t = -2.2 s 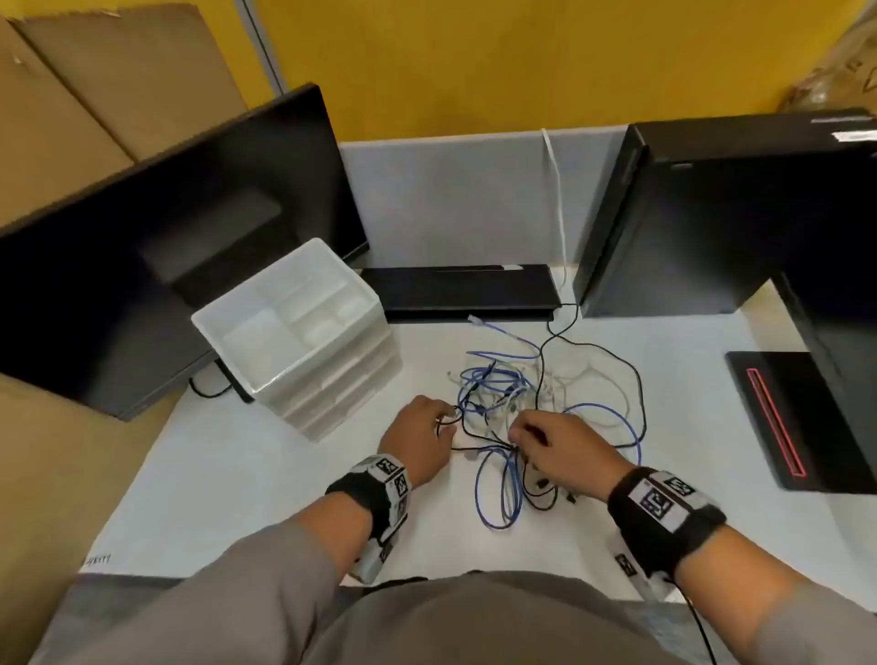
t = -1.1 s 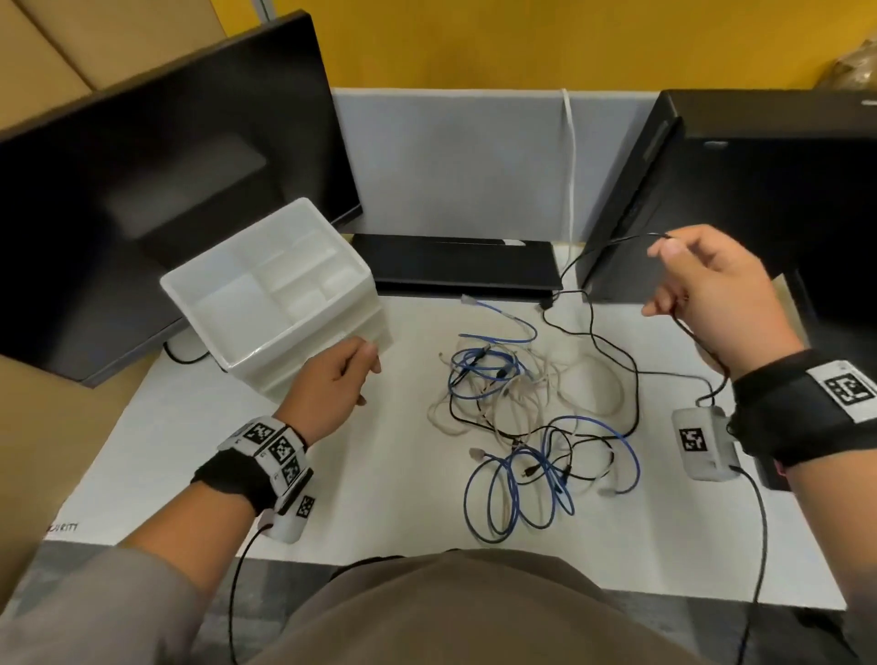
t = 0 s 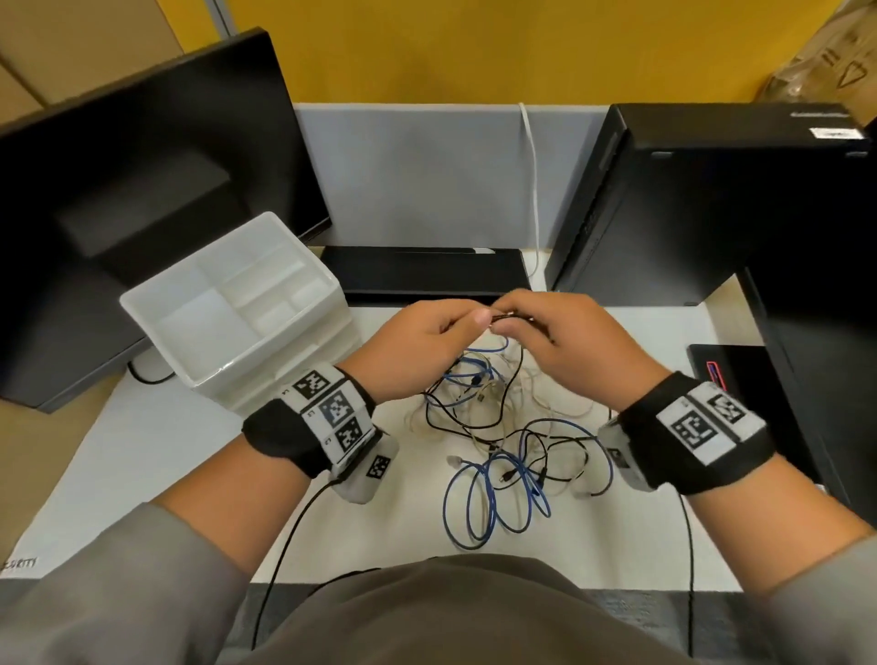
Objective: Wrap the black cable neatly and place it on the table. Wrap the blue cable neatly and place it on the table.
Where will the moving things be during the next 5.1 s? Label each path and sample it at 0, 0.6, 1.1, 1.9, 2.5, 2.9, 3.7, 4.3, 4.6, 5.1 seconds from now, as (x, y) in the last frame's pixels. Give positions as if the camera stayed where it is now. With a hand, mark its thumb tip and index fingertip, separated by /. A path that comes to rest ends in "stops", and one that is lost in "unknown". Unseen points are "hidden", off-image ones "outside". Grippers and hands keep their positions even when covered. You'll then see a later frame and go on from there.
long black cable: (518, 350) (517, 343) (533, 343) (584, 280) (752, 27) (831, 111) (667, 324) (658, 341) stops
blue network cable: (502, 488) (502, 488) (502, 488) (502, 488) (502, 488) (502, 488) (502, 488) (502, 488) (475, 490) (454, 437)
left hand: (485, 308)/(491, 334) (507, 321)/(492, 357) (494, 321)/(487, 356) (544, 276)/(537, 311) (557, 252)/(569, 272) (653, 256)/(641, 253) (486, 424)/(470, 397) (491, 408)/(493, 401) (509, 389)/(515, 400) (459, 337)/(455, 372)
right hand: (498, 318)/(484, 318) (502, 341)/(490, 352) (502, 347)/(487, 317) (556, 291)/(544, 309) outside (832, 197)/(802, 188) (725, 311)/(720, 313) (544, 437)/(536, 430) (521, 398)/(519, 409) (568, 351)/(561, 314)

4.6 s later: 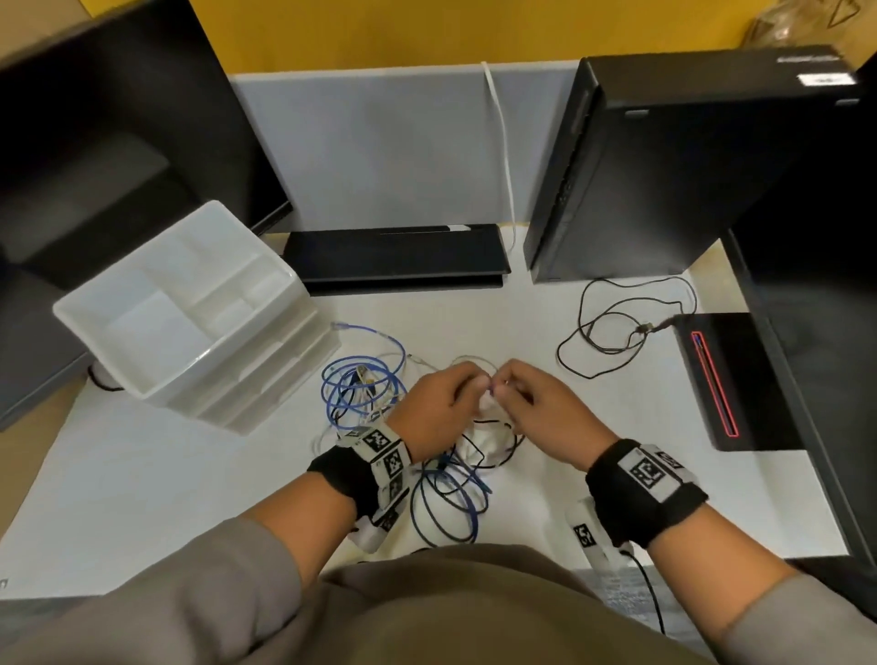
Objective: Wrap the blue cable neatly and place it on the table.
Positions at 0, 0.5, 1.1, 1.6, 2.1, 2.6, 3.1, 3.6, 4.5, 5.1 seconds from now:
blue network cable: (452, 487) (413, 447) (522, 273) (530, 414) (664, 373) (703, 420) (660, 524) stops
blue network cable: (360, 381) (360, 381) (360, 381) (360, 381) (360, 381) (360, 381) (387, 375) (438, 295) (515, 225) (472, 337)
left hand: (484, 377)/(492, 388) (422, 331)/(421, 368) (361, 315)/(362, 353) (477, 236)/(497, 285) (556, 347)/(571, 366) (434, 382)/(437, 388) (373, 374)/(375, 389) (379, 317)/(383, 340) (360, 309)/(365, 335) (394, 307)/(401, 334)
right hand: (498, 387)/(495, 398) (541, 337)/(533, 298) (679, 273)/(663, 300) (508, 381)/(523, 395) (649, 358)/(647, 374) (703, 405)/(715, 433) (556, 359)/(548, 349) (512, 280)/(506, 304) (626, 252)/(606, 263) (507, 262)/(498, 292)

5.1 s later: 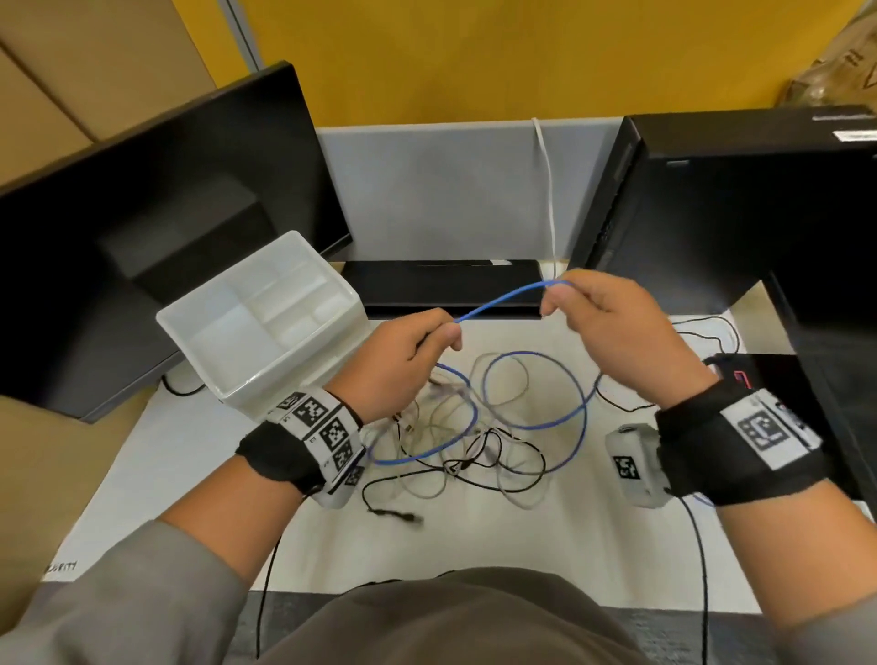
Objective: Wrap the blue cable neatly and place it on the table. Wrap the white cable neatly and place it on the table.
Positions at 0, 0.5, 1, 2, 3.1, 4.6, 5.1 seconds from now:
blue network cable: (514, 363) (487, 397) (507, 366) (468, 376) (502, 293) (767, 443) (715, 435)
left hand: (453, 327)/(456, 351) (485, 329)/(490, 344) (427, 337)/(447, 348) (443, 339)/(453, 337) (411, 254)/(429, 268) (561, 444)/(544, 453) (426, 421)/(437, 432)
right hand: (558, 290)/(548, 317) (491, 344)/(486, 356) (588, 294)/(569, 321) (527, 324)/(523, 329) (542, 398)/(548, 398) (769, 435)/(777, 433) (605, 414)/(596, 401)

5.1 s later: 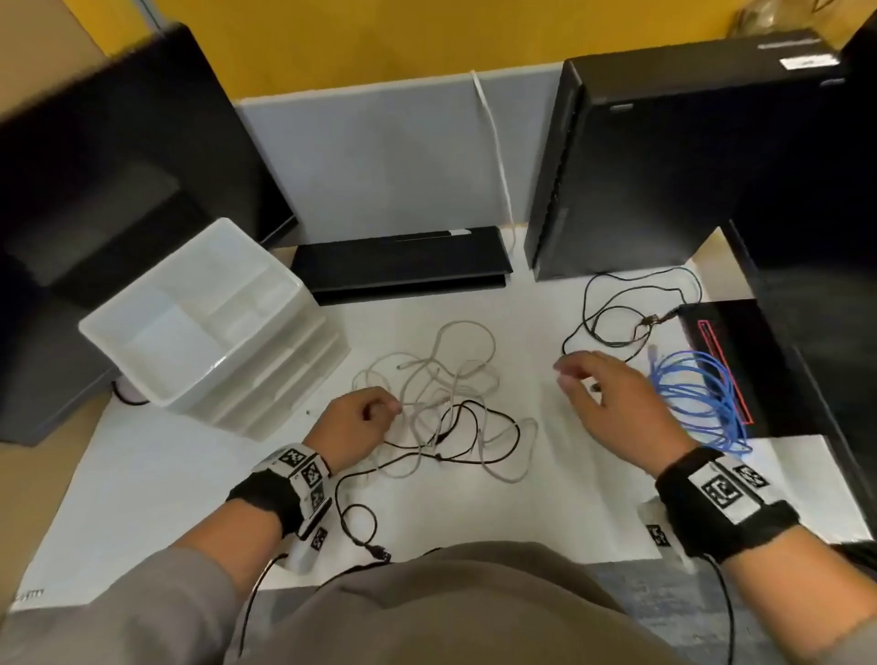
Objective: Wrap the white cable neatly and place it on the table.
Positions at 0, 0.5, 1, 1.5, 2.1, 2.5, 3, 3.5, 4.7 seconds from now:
thin white cable: (504, 450) (476, 402) (532, 307) (516, 293) (500, 262) (547, 285) (539, 313) (522, 316) (522, 316)
off-white USB cable: (455, 357) (455, 357) (455, 357) (455, 357) (455, 357) (455, 357) (455, 357) (430, 295) (493, 213)
left hand: (390, 405)/(401, 415) (473, 396)/(483, 386) (443, 341)/(448, 368) (355, 289)/(368, 314) (438, 293)/(443, 290) (405, 366)/(409, 367) (378, 399)/(368, 386) (413, 351)/(413, 358) (375, 291)/(388, 309)
right hand: (566, 379)/(558, 366) (470, 396)/(470, 408) (578, 263)/(563, 271) (647, 235)/(636, 241) (543, 226)/(532, 262) (568, 272)/(563, 270) (570, 290)/(590, 257) (441, 341)/(431, 280) (637, 136)/(624, 183)

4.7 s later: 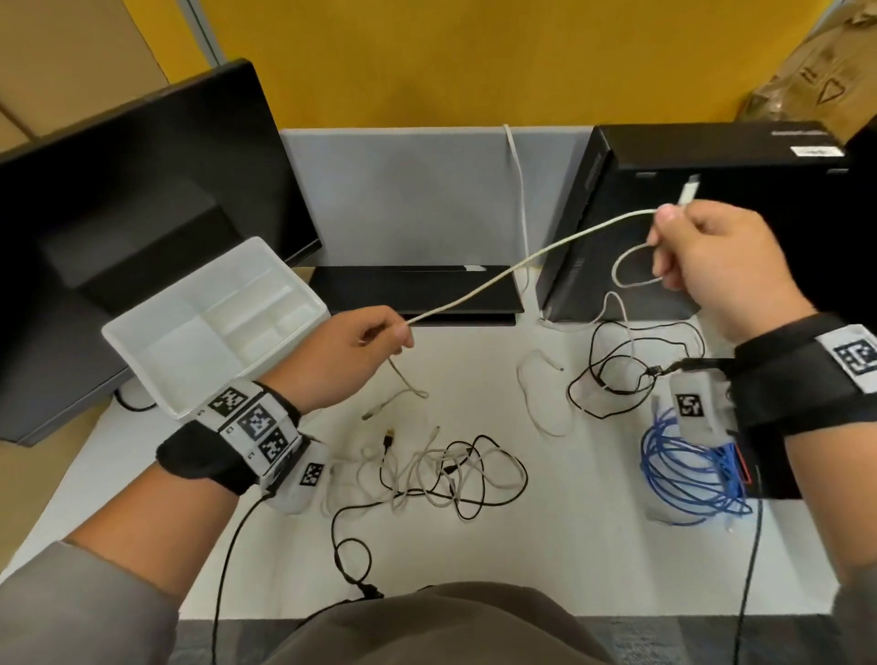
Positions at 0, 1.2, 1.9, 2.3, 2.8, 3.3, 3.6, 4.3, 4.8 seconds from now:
off-white USB cable: (528, 263) (498, 346) stops
long white cable: (425, 476) (425, 476) (469, 354) (495, 322) (480, 413) (443, 401) (461, 399) (494, 415) (469, 402)
short black USB cable: (438, 477) (438, 477) (415, 472) (340, 431) (395, 451) (423, 445) (428, 428) (376, 434) (347, 417)
left hand: (404, 324)/(415, 342) (445, 433)/(445, 424) (415, 350)/(426, 372) (405, 369)/(402, 380) (395, 355)/(386, 390) (393, 340)/(408, 378) (339, 344)/(343, 381) (337, 357)/(351, 366) (414, 387)/(428, 415)
right hand: (665, 205)/(649, 246) (506, 448)/(497, 448) (513, 334)/(512, 354) (619, 276)/(616, 302) (533, 409)/(530, 411) (449, 369)/(452, 385) (485, 371)/(485, 390) (499, 374)/(506, 396) (486, 382)/(479, 396)

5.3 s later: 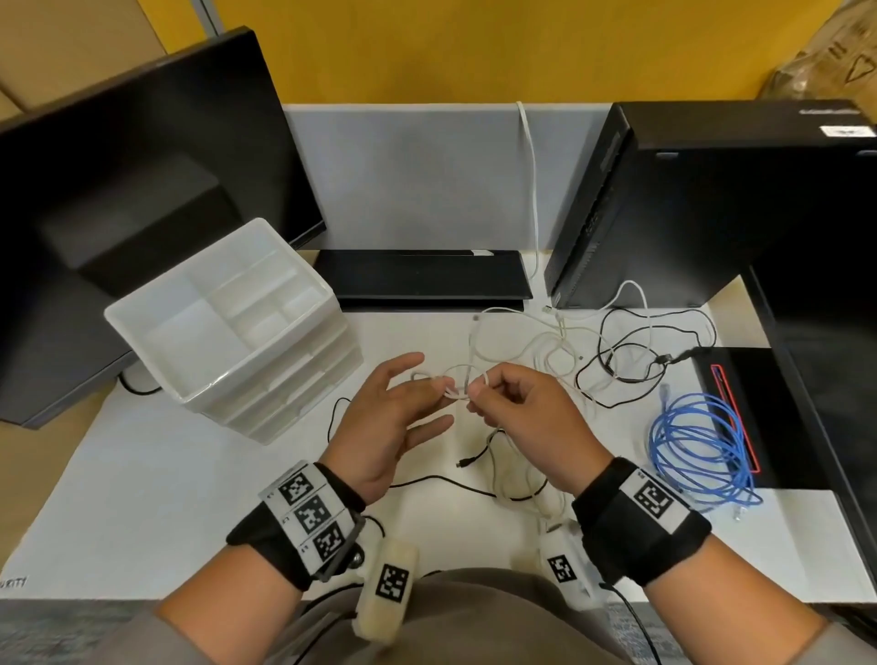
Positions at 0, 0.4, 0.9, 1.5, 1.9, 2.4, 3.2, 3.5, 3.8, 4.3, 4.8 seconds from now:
long white cable: (466, 391) (470, 404) (477, 389) (457, 367) (428, 349) (447, 379) (575, 282) (545, 320) (515, 320) (580, 275) (562, 286)
short black USB cable: (337, 414) (337, 414) (337, 414) (337, 414) (337, 414) (337, 414) (337, 414) (337, 414) (337, 414) (337, 414) (373, 382)
left hand: (439, 382)/(427, 359) (418, 382)/(411, 383) (393, 358)/(373, 388) (350, 346)/(367, 359) (439, 254)/(455, 250) (440, 410)/(453, 432) (306, 448)/(322, 457) (312, 453)/(327, 464) (412, 428)/(410, 413) (396, 381)/(409, 400) (347, 397)/(358, 423)
right hand: (474, 384)/(473, 400) (502, 386)/(510, 392) (624, 329)/(623, 341) (641, 299)/(621, 306) (418, 354)/(418, 385) (468, 328)/(463, 372) (609, 230)/(603, 271) (567, 281)/(564, 312) (535, 291)/(538, 324) (602, 240)/(591, 275) (570, 249)/(564, 284)

